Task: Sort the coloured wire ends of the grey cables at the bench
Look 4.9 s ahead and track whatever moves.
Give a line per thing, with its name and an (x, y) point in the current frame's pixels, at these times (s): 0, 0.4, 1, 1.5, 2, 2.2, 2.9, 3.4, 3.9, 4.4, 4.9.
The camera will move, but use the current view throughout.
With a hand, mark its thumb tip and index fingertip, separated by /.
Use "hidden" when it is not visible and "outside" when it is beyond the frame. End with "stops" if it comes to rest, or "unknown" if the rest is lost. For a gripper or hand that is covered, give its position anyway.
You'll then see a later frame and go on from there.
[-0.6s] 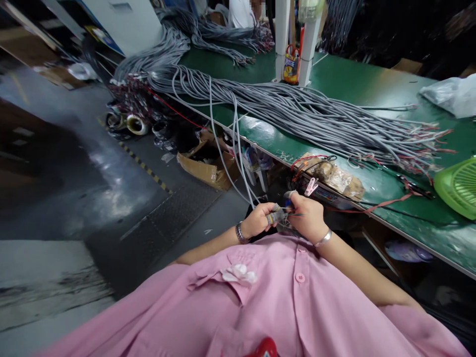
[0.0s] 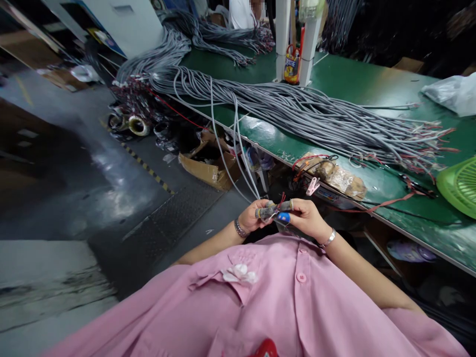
grey cable with coloured wire ends: (274, 209) (272, 213) (308, 198) (308, 200) (306, 203) (304, 204) (298, 217) (302, 197) (305, 198) (299, 214) (294, 211)
left hand: (270, 212)/(273, 215) (270, 214)/(273, 213) (310, 201)/(308, 198) (310, 203)/(307, 201) (308, 207)/(305, 206) (306, 208)/(302, 208) (296, 220)/(296, 218) (303, 199)/(301, 198) (305, 202)/(303, 199) (298, 218)/(296, 218) (294, 215)/(291, 213)
right hand: (282, 215)/(278, 212) (302, 213)/(304, 219) (323, 182)/(314, 192) (320, 176)/(314, 188) (322, 178)/(313, 187) (325, 179)/(313, 189) (327, 185)/(314, 191) (319, 184)/(315, 193) (320, 178)/(315, 190) (326, 190)/(313, 197) (310, 217)/(305, 210)

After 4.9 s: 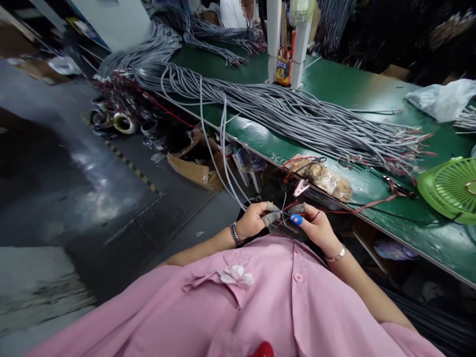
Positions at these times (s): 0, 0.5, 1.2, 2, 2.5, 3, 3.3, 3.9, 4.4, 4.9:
grey cable with coloured wire ends: (281, 213) (289, 217) (281, 232) (291, 194) (294, 196) (289, 205) (283, 219) (282, 216) (281, 212) (278, 210)
left hand: (281, 217)/(279, 216) (282, 216)/(279, 224) (274, 234)/(278, 231) (288, 198)/(288, 194) (290, 201)/(290, 198) (282, 212)/(283, 209) (275, 224)/(275, 221) (279, 222)/(276, 220) (278, 217)/(277, 216) (275, 215)/(274, 212)
right hand: (296, 220)/(292, 213) (308, 217)/(304, 207) (312, 215)/(310, 215) (308, 182)/(300, 192) (307, 182)/(303, 191) (316, 189)/(303, 197) (314, 192)/(302, 199) (290, 215)/(289, 221) (288, 212)/(288, 215) (296, 210)/(296, 209)

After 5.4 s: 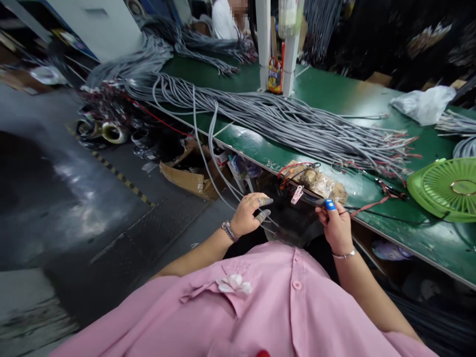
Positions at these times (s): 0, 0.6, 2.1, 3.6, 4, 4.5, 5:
grey cable with coloured wire ends: hidden hidden (270, 216) (277, 208) (270, 213) (269, 219) (277, 234)
left hand: (268, 211)/(272, 201) (275, 143)/(269, 135) (268, 233)/(266, 240) (278, 210)/(278, 210) (267, 217)/(272, 216) (265, 220)/(268, 226) (277, 241)/(274, 246)
right hand: (327, 201)/(321, 204) (360, 182)/(348, 185) (343, 194)/(340, 191) (277, 244)/(270, 245) (293, 223)/(289, 222) (274, 216)/(279, 202) (271, 216)/(274, 209)

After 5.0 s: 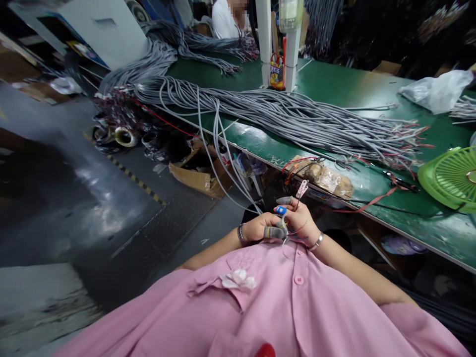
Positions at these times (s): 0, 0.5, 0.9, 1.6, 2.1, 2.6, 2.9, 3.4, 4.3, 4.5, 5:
grey cable with coloured wire ends: (283, 228) (277, 210) (281, 215) (281, 215) (281, 215) (281, 215) (281, 214) (281, 215) (278, 217) (282, 216) (283, 217)
left hand: (283, 234)/(280, 239) (276, 213)/(275, 215) (282, 219)/(278, 221) stops
right hand: (277, 210)/(279, 204) (319, 216)/(314, 217) (297, 213)/(305, 219) (298, 214)/(309, 222) (299, 214)/(309, 221) (298, 213)/(309, 220) (298, 214)/(308, 220) (294, 214)/(302, 218) (314, 204)/(309, 205) (290, 217)/(294, 208) (289, 211)/(293, 205)

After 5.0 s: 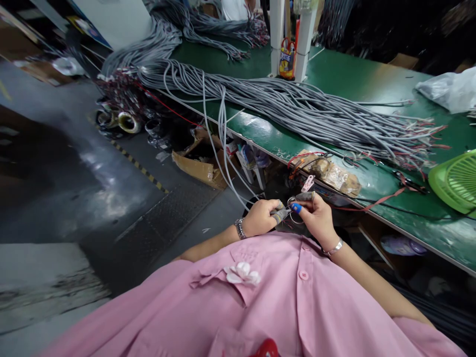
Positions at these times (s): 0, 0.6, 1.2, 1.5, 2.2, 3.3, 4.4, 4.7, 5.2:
grey cable with coloured wire ends: (287, 211) (287, 206) (285, 206) (281, 198) (287, 204) (291, 198) (302, 196) (299, 200) (288, 214)
left hand: (284, 213)/(282, 217) (288, 208)/(282, 212) (289, 206)/(284, 216) (282, 192)/(278, 208) (287, 207)/(285, 211) (288, 199)/(290, 206) (300, 199)/(302, 202) (297, 201)/(295, 206) (289, 213)/(285, 220)
right hand: (294, 205)/(298, 200) (298, 210)/(300, 202) (292, 218)/(291, 213) (290, 226)/(284, 223) (299, 209)/(302, 205) (317, 189)/(305, 202) (315, 178)/(307, 187) (321, 181)/(311, 191) (310, 201)/(309, 212)

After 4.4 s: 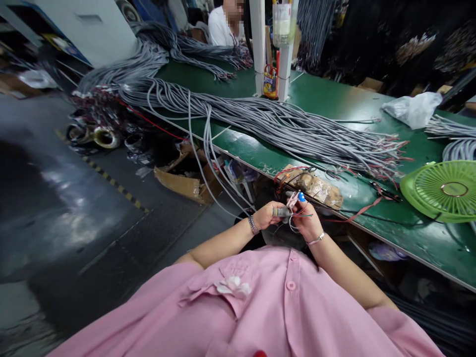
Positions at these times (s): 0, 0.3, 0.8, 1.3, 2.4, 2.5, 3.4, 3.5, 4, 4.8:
grey cable with coloured wire ends: (289, 211) (285, 216) (276, 231) (278, 233) (284, 207) (285, 207) (274, 230) (274, 230) (281, 230) (284, 207)
left hand: (287, 214)/(289, 217) (284, 217)/(282, 222) (275, 231)/(273, 237) (279, 232)/(279, 232) (283, 209)/(281, 209) (284, 209)/(282, 210) (270, 232)/(272, 230) (272, 232)/(272, 229) (278, 233)/(278, 231) (284, 208)/(281, 208)
right hand: (299, 193)/(292, 202) (305, 196)/(297, 206) (296, 216)/(297, 226) (280, 232)/(286, 242) (298, 194)/(295, 204) (300, 192)/(297, 203) (298, 212)/(294, 220) (295, 215)/(292, 227) (294, 218)/(297, 221) (299, 193)/(294, 203)

